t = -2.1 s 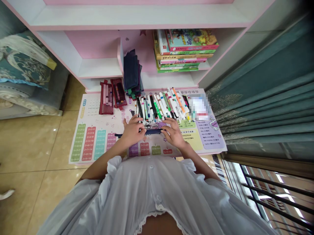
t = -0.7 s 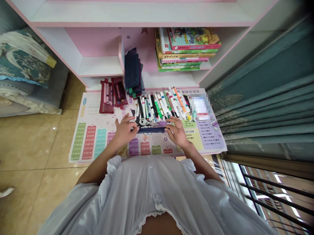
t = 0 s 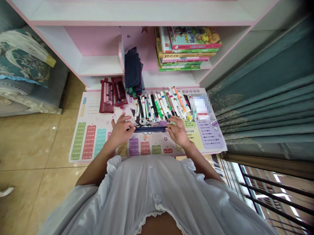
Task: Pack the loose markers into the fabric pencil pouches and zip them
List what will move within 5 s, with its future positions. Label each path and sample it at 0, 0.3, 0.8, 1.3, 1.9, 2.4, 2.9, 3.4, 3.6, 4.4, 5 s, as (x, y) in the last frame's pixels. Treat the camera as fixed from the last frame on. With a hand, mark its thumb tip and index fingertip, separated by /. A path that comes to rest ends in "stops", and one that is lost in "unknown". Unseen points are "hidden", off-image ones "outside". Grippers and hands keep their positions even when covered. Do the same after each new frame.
navy mesh pencil pouch: (149, 129) (148, 129) (148, 130) (147, 129) (147, 129) (146, 129) (146, 130) (142, 131) (140, 129) (133, 130) (134, 128)
left hand: (134, 127)/(132, 131) (132, 127)/(130, 131) (131, 127)/(129, 131) (128, 127)/(126, 131) (124, 126)/(123, 130) (122, 126)/(121, 130) (135, 132)/(133, 132) (134, 131)/(133, 136) (134, 132)/(133, 137) (127, 128)/(127, 134) (129, 127)/(128, 131)
right hand: (167, 128)/(165, 127) (168, 128)/(165, 127) (168, 128)/(166, 127) (169, 127)/(167, 127) (169, 127)/(167, 127) (169, 127)/(167, 127) (166, 127)/(163, 127) (149, 125)/(157, 113) (145, 126)/(152, 115) (168, 108)/(169, 110) (182, 105)/(183, 106)

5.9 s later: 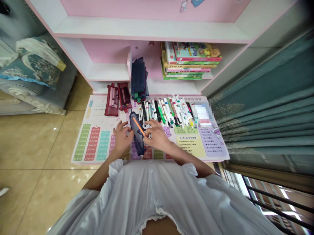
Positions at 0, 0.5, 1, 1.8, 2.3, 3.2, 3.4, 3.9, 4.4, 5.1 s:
orange marker: (139, 127) (135, 128) (132, 125) (132, 125) (132, 125) hidden hidden hidden hidden hidden
white marker: hidden hidden hidden (180, 111) (155, 120) (135, 129) (135, 129) hidden hidden hidden
white marker: hidden hidden hidden hidden hidden hidden hidden hidden (179, 108) (155, 118)
right hand: (145, 137)/(147, 139) (137, 136)/(138, 133) (161, 116)/(160, 119) (179, 115)/(180, 118) (160, 127)/(162, 131) (136, 136)/(137, 134) (136, 138)/(137, 134) (174, 109)/(174, 110) (180, 111)/(182, 110) (159, 126)/(161, 130)

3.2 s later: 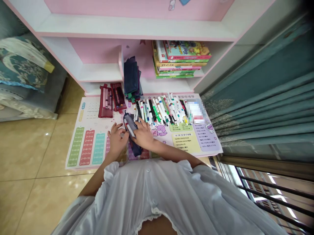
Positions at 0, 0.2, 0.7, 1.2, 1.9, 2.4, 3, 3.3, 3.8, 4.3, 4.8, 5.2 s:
white marker: hidden hidden hidden (173, 106) (150, 117) (131, 131) stops
right hand: (132, 137)/(133, 135) (132, 138)/(133, 135) (168, 107)/(169, 109) (174, 109)/(176, 109) (154, 125)/(157, 130) (137, 139)/(138, 140) (131, 138)/(132, 136) (136, 132)/(137, 131) (171, 111)/(173, 112) (170, 113)/(172, 115) (168, 116)/(171, 118) (170, 116)/(171, 118)

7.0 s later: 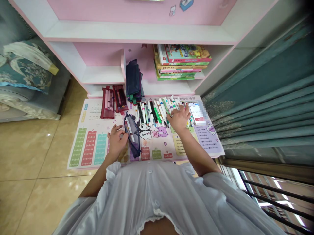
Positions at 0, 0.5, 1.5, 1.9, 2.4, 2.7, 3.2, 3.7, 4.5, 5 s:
green marker: (166, 108) (165, 111) (130, 129) (131, 128) (131, 128) (131, 128) (131, 128) hidden hidden hidden
white marker with green band: hidden hidden hidden hidden hidden (177, 112) (150, 122) (130, 130) stops
right hand: (169, 114)/(171, 116) (167, 116)/(168, 118) (132, 138)/(134, 137) (141, 127)/(143, 127) (179, 118)/(181, 119) (179, 117)/(180, 120) (153, 130)/(155, 134) (133, 137)/(134, 137) (156, 117)/(157, 118) (164, 118)/(166, 121)

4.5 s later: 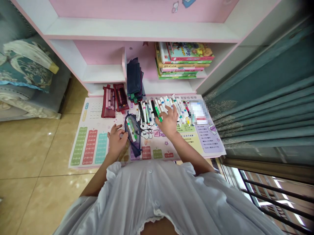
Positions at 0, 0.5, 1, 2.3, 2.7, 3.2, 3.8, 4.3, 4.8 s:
white marker with colored cap: hidden (165, 112) (164, 114) (134, 129) (134, 129) (134, 129) hidden hidden hidden
white marker with dark band: hidden hidden hidden hidden hidden (166, 109) (139, 124) (131, 131) (130, 133)
right hand: (157, 117)/(158, 118) (165, 117)/(167, 120) (165, 119)/(166, 123) (141, 128)/(143, 130) (166, 112)/(169, 112) (163, 113)/(169, 112) (144, 132)/(147, 134) (132, 137)/(135, 136) (160, 117)/(160, 119)

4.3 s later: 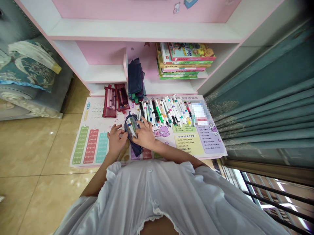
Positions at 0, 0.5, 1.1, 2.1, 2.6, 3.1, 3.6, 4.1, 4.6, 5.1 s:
navy mesh pencil pouch: (133, 135) (134, 135) (134, 135) (133, 135) (129, 139) (137, 144) (144, 137) (145, 133) (152, 132) (153, 132)
left hand: (126, 133)/(125, 136) (127, 133)/(126, 136) (127, 133)/(126, 136) (124, 133)/(124, 136) (124, 135)/(125, 135) (136, 138)/(140, 141) (140, 142)/(136, 135) (137, 135)/(136, 136) (134, 136)/(136, 136) (138, 138)/(136, 138)
right hand: (133, 137)/(135, 136) (160, 117)/(161, 119) (164, 119)/(164, 121) (142, 132)/(139, 132) (136, 135)/(136, 137) (141, 143)/(144, 144) (152, 138)/(154, 138) (152, 137)/(152, 134) (134, 140)/(136, 135) (138, 135)/(138, 137)

